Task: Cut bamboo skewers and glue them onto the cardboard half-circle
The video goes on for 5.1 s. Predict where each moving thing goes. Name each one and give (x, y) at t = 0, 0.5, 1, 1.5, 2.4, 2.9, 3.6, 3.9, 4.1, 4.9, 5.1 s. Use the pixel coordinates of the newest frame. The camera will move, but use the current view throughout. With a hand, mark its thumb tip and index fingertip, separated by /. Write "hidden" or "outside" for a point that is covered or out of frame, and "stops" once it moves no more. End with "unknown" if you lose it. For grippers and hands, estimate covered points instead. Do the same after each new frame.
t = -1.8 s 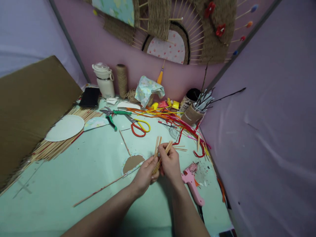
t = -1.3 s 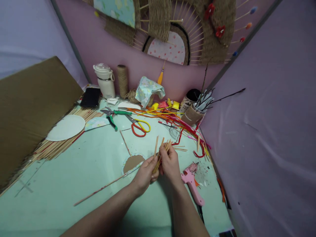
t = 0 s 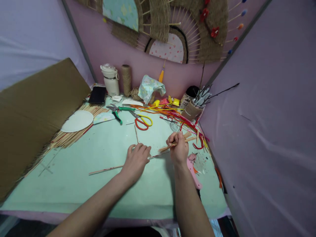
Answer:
bundle of cut bamboo skewers: (172, 144) (169, 133) (166, 134) (161, 131) (154, 136) (155, 138) (157, 138) (159, 139) (164, 137) stops
small bunch of cut bamboo skewers: hidden hidden hidden hidden hidden hidden (152, 128) (151, 127) (150, 127) (128, 126) (114, 132)
left hand: (145, 158)/(151, 149) (165, 139)/(167, 134) (162, 141)/(167, 139) (163, 138)/(160, 143) (156, 136)/(155, 140) (155, 135)/(153, 141) (155, 136)/(156, 141) (155, 135)/(156, 141) (155, 134)/(155, 140) (129, 137)/(130, 136) (107, 142)/(111, 141)
right hand: (181, 130)/(176, 143) (169, 125)/(164, 135) (160, 128)/(153, 129) (162, 128)/(156, 129) (156, 131)/(157, 134) (157, 131)/(157, 136) (157, 130)/(156, 137) (165, 128)/(162, 133) (171, 127)/(167, 132) (169, 127)/(166, 133) (167, 128)/(165, 133)

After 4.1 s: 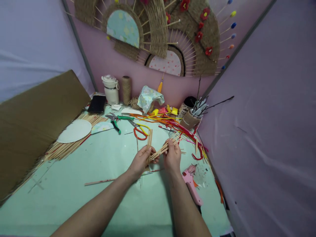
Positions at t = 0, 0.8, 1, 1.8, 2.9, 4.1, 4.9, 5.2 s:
bundle of cut bamboo skewers: (164, 149) (164, 149) (162, 150) (160, 151) (159, 145) (163, 144) (153, 146) (153, 146)
small bunch of cut bamboo skewers: (150, 140) (128, 137) (113, 143) (113, 151) stops
left hand: (154, 146)/(154, 151) (127, 148)/(129, 147) (105, 154)/(109, 152) (143, 171)/(145, 159) (157, 152)/(159, 155) (159, 154)/(159, 154) (151, 150)/(150, 151) (150, 152)/(150, 152)
right hand: (170, 138)/(166, 144) (168, 139)/(165, 144) (166, 140)/(164, 144) (162, 140)/(160, 145) (158, 146)/(156, 149) (160, 143)/(161, 149) (141, 178)/(143, 162) (140, 177)/(141, 166)

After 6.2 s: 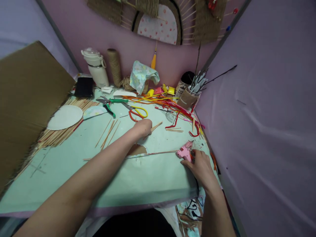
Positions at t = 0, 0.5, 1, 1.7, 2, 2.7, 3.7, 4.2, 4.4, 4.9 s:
pink hot glue gun: (186, 153) (194, 153) (190, 152) (165, 159) (159, 158) (157, 157) (157, 156) (159, 156) (161, 155) (192, 152)
single cut bamboo skewer: hidden hidden hidden (140, 121) (142, 123) (141, 123) (142, 123) (142, 124) (143, 124) (147, 127)
left hand: (149, 133)/(150, 132) (149, 130)/(149, 129) (150, 126)/(148, 126) (143, 127)/(142, 129) (143, 130)/(144, 132) (142, 130)/(143, 132) (142, 130)/(143, 132) (143, 131)/(144, 133) (144, 131)/(144, 133) (147, 134)/(147, 135)
right hand: (184, 158)/(190, 151) (193, 157)/(194, 154) (190, 159)/(189, 154) (168, 165)/(162, 165) (162, 164)/(156, 162) (160, 162)/(155, 162) (161, 161)/(156, 161) (162, 162)/(158, 156) (164, 161)/(160, 150) (192, 156)/(196, 156)

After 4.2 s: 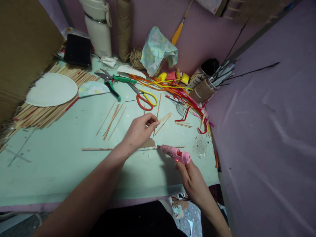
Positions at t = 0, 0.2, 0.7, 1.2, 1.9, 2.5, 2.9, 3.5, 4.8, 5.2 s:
pink hot glue gun: (176, 155) (180, 154) (200, 149) (201, 151) (203, 156) stops
single cut bamboo skewer: (157, 114) (158, 115) (163, 119) (163, 129) (164, 142) (164, 142) (164, 143) (169, 141) (162, 143) (166, 140)
left hand: (158, 123)/(158, 125) (159, 123)/(158, 125) (162, 127)/(161, 128) (164, 133)/(163, 134) (159, 132)/(159, 135) (157, 139)/(156, 142) (156, 141)/(155, 143) (157, 140)/(155, 142) (155, 139)/(155, 142) (162, 141)/(159, 144)
right hand: (177, 160)/(170, 152) (179, 159)/(173, 146) (199, 153)/(201, 153) (188, 139)/(183, 130) (173, 136)/(168, 138) (169, 139)/(165, 140) (168, 140)/(165, 142) (194, 136)/(188, 133) (168, 139)/(162, 143) (167, 139)/(162, 143)

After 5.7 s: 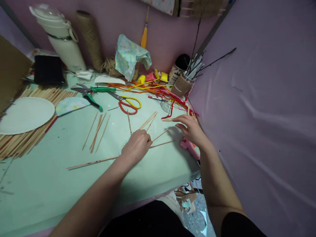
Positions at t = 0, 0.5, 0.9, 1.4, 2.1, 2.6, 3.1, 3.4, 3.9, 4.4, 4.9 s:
red and yellow handled scissors: (126, 102) (126, 102) (126, 102) (126, 102) (122, 103) (130, 101) (169, 112) (169, 117) (166, 118) (165, 121) (168, 127)
single cut bamboo skewer: (159, 136) (159, 136) (159, 136) (157, 137) (154, 140) (155, 138) (157, 136) stops
right hand: (176, 124)/(170, 120) (180, 124)/(175, 123) (181, 121)/(176, 120) (167, 112)/(164, 112) (133, 108)/(134, 103) (140, 105)/(140, 103) (178, 119)/(177, 117) (176, 123)/(177, 122) (174, 125)/(174, 124) (172, 125)/(174, 121) (150, 116)/(150, 118)

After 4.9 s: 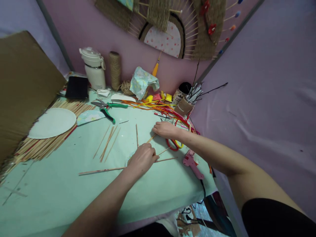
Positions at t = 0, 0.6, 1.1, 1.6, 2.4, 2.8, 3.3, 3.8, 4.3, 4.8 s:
bundle of cut bamboo skewers: (152, 138) (151, 137) (165, 142) (167, 150) (168, 130) (169, 127) (166, 131) (164, 135) (160, 141) (164, 158)
left hand: (157, 155)/(155, 158) (154, 138)/(151, 132) (158, 147)/(155, 151) (159, 154)/(155, 156) (162, 133)/(164, 128) (162, 132)/(164, 130) (162, 134)/(163, 131) (162, 135)/(163, 132) (157, 144)/(155, 146) (155, 159)/(153, 161)
right hand: (156, 131)/(156, 132) (156, 131)/(156, 132) (180, 127)/(179, 125) (176, 143)/(177, 143) (173, 142)/(174, 143) (181, 137)/(175, 133) (180, 138)/(176, 137) (179, 129)/(177, 129) (176, 136)/(175, 135) (174, 137)/(174, 138)

